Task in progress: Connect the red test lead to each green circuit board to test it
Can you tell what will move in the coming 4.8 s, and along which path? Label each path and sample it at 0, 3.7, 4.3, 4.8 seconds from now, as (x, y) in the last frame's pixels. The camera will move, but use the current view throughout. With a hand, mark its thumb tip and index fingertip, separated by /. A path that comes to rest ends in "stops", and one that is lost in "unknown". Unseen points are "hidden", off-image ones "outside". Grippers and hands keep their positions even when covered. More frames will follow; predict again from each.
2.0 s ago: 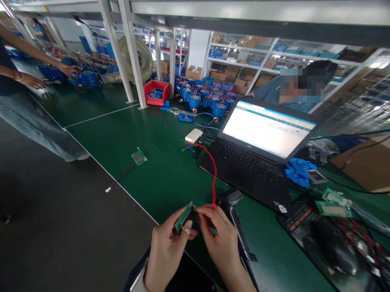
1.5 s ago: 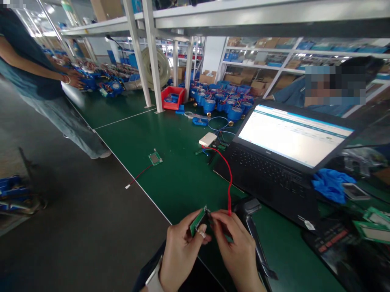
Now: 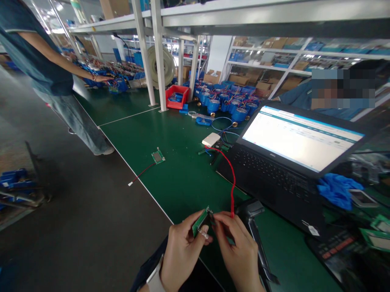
green circuit board with display and red wire: (158, 157) (183, 176) (197, 197) (166, 223)
red test lead: (234, 176) (227, 183) stops
left hand: (209, 226)/(208, 212) (172, 176)/(164, 177) (185, 202)/(173, 203) (160, 283)/(173, 193)
right hand: (219, 222)/(213, 218) (278, 234)/(277, 216) (210, 214)/(204, 212) (180, 262)/(173, 251)

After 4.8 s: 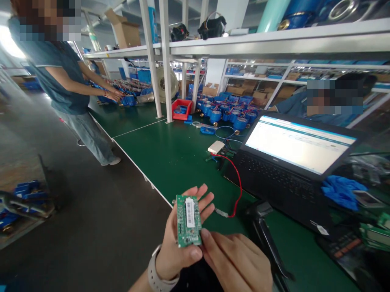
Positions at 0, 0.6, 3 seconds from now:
green circuit board with display and red wire: (188, 220) (180, 220) (200, 215)
left hand: (198, 255)/(195, 191) (177, 243)/(193, 197) (196, 213)/(224, 213)
right hand: (207, 247)/(201, 238) (192, 251)/(187, 243) (198, 254)/(188, 239)

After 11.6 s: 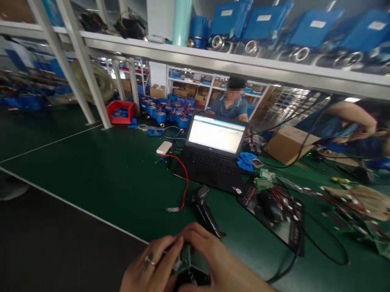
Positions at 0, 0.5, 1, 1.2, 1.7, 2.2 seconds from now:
green circuit board with display and red wire: (185, 258) (124, 239) (143, 229) (145, 230) (147, 230) (153, 229)
red test lead: (187, 178) (174, 176) (167, 182) (168, 182) (165, 185) (164, 185)
right hand: outside/(175, 244) (174, 209)/(172, 205) (169, 221)/(169, 214) (169, 222)/(167, 218) (169, 223)/(164, 222) (170, 223)/(162, 224)

